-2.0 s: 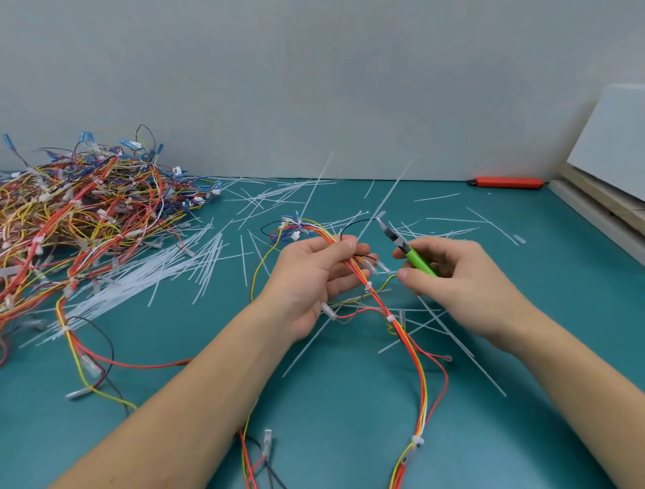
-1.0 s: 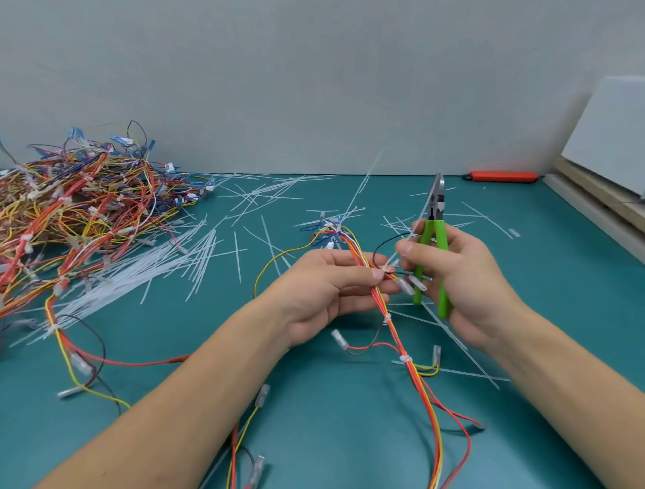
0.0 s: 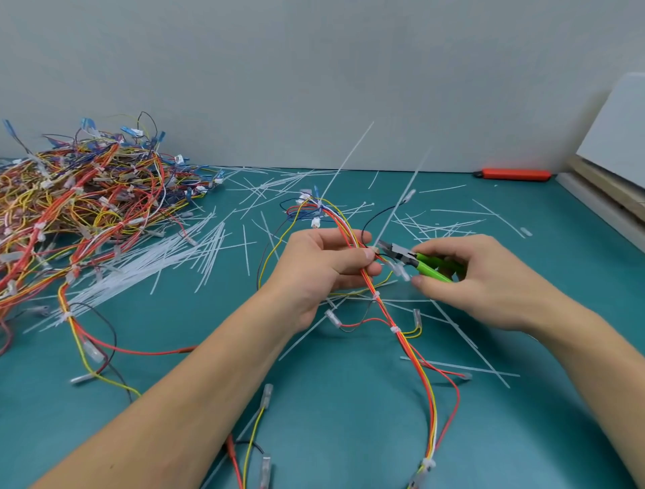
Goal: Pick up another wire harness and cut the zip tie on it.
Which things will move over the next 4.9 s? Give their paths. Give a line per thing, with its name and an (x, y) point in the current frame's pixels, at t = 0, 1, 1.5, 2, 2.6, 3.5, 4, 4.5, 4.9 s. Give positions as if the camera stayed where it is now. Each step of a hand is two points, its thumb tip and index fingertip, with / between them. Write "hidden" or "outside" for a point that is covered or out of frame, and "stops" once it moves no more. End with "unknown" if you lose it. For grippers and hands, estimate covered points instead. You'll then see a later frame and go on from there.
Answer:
red and yellow wire harness: (395, 329) (413, 355) (428, 364) (433, 374) (406, 385) (409, 391) (413, 395) (414, 398) (414, 402)
green-handled wire cutters: (424, 264) (415, 257) (432, 252) (424, 261) (417, 260) (416, 263) (412, 262) (409, 261) (448, 249)
left hand: (371, 257)/(372, 245) (394, 275)/(380, 250) (358, 236)/(375, 259) (351, 227)/(355, 222) (364, 234)/(364, 226) (366, 236)/(363, 228) (371, 241)/(367, 232) stops
right hand: (413, 281)/(413, 274) (383, 280)/(398, 269) (392, 280)/(408, 257) (399, 293)/(406, 276) (394, 265)/(406, 272) (397, 271)/(409, 280) (394, 266)/(409, 278) (390, 263)/(416, 285) (418, 230)/(426, 254)

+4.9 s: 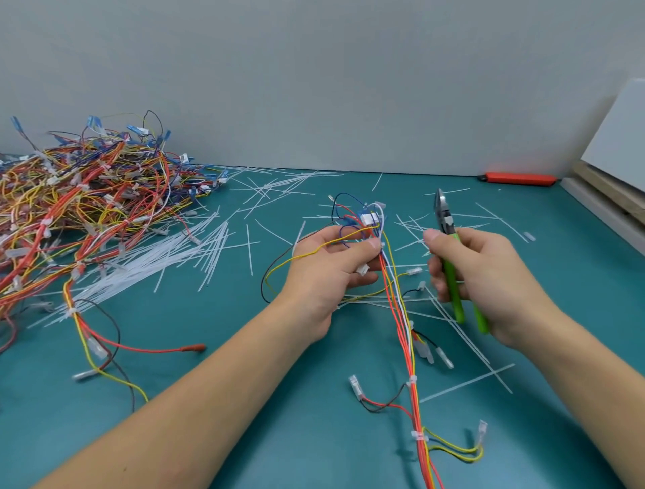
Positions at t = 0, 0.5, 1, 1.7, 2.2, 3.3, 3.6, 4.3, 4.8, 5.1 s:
red and yellow wire harness: (415, 405) (438, 381) (473, 354) (488, 343) (490, 370) (462, 339) (426, 293) (432, 315) (432, 328) (431, 329)
green-handled wire cutters: (451, 252) (468, 237) (512, 224) (538, 216) (507, 225) (488, 225) (462, 210) (444, 232) (394, 259) (395, 259)
left hand: (377, 245)/(370, 238) (388, 242)/(385, 240) (326, 199)/(338, 212) (315, 213)/(323, 213) (310, 203)/(343, 232) (311, 187)/(307, 178) (325, 195)/(320, 187) (322, 206)/(324, 198) (337, 217)/(341, 205) (342, 221)/(342, 206)
right hand: (422, 233)/(429, 257) (424, 241)/(445, 233) (466, 221)/(489, 214) (494, 212)/(516, 203) (451, 237)/(471, 233) (454, 228)/(459, 225) (438, 201)/(444, 186) (454, 220)/(396, 232) (388, 278)/(372, 252) (386, 278)/(372, 252)

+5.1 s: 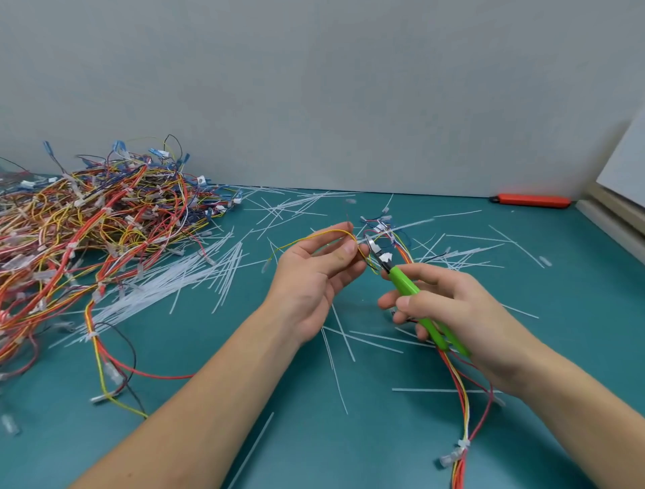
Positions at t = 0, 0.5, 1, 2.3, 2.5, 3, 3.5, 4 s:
red and yellow wire harness: (445, 359) (457, 367) (449, 358) (451, 364) stops
left hand: (354, 246)/(355, 231) (365, 250)/(362, 241) (365, 251)/(361, 245) (363, 258)/(364, 246) (363, 258)/(364, 246) (363, 260)/(360, 249) (364, 260)/(362, 252) (368, 261)/(364, 252)
right hand: (399, 307)/(384, 278) (394, 305)/(381, 263) (395, 303)/(374, 277) (395, 302)/(379, 307) (394, 302)/(379, 306) (395, 303)/(378, 307) (393, 304)/(381, 308) (391, 302)/(376, 301)

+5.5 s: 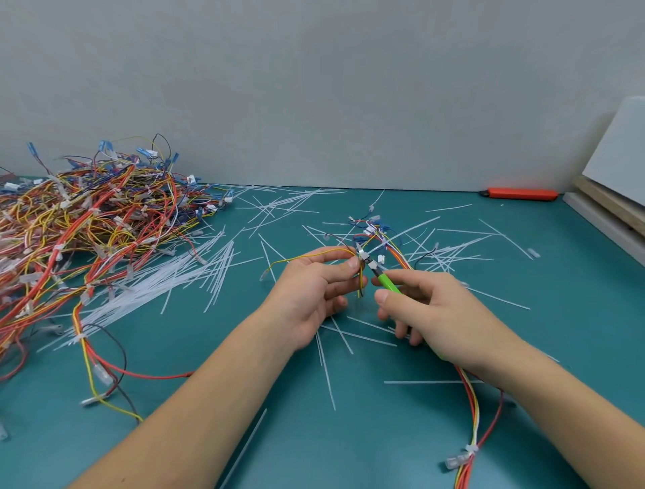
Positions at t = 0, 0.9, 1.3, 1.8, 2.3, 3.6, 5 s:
red and yellow wire harness: (460, 371) (462, 375) (463, 377) (464, 378) (465, 379) (471, 385) (472, 387)
green-handled wire cutters: (390, 286) (404, 287) (402, 286) (392, 291) (401, 280) (406, 279) (400, 275)
right hand: (379, 291)/(366, 285) (378, 294)/(368, 290) (382, 292)/(373, 297) (378, 295)/(374, 298) (377, 295)/(369, 293) (377, 293)/(373, 294) (375, 293)/(365, 288)

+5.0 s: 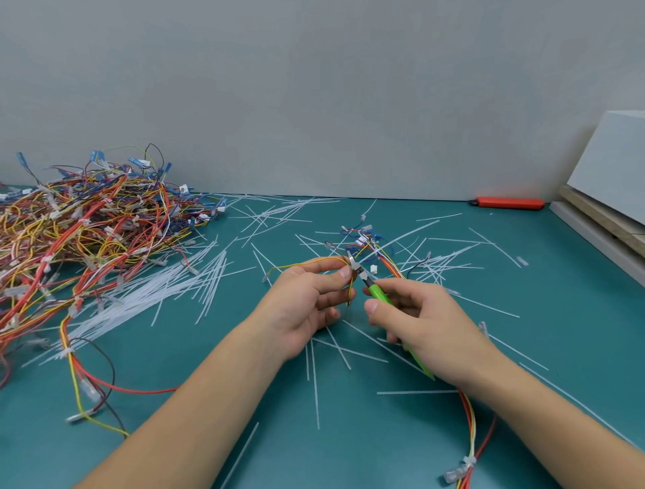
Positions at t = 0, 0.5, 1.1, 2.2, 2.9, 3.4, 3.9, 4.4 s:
red and yellow wire harness: (464, 396) (473, 398) (473, 395) (441, 342) (439, 339) (434, 337) (433, 310) (416, 347)
green-handled wire cutters: (381, 296) (377, 300) (374, 298) (501, 273) (540, 289) stops
left hand: (354, 274)/(351, 265) (349, 268)/(347, 262) (350, 270)/(348, 262) (298, 245)/(302, 244) (351, 281)/(379, 280) (354, 322)/(390, 329) (356, 280)/(362, 255) (335, 236)/(332, 221)
right hand: (367, 303)/(357, 298) (370, 305)/(372, 300) (371, 303)/(374, 306) (479, 278)/(496, 269) (433, 260)/(433, 262) (399, 280)/(405, 280) (406, 224)/(408, 222) (365, 253)/(365, 252)

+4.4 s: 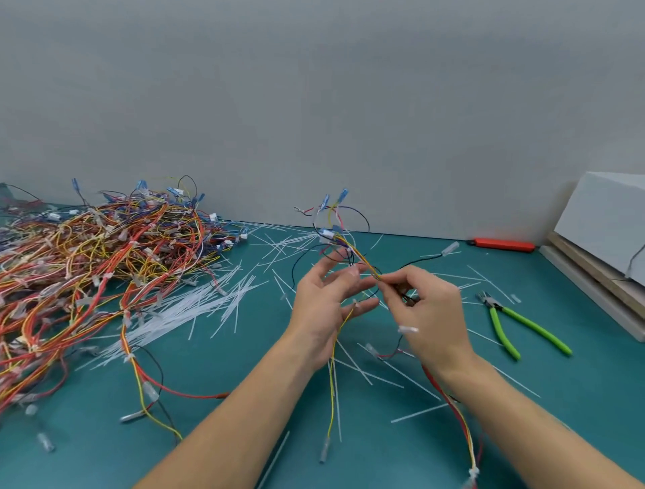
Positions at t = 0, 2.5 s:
red and yellow wire harness: (425, 369) (150, 145)
left hand: (357, 269)/(354, 256) outside
right hand: (381, 284)/(381, 283) (218, 155)/(224, 152)

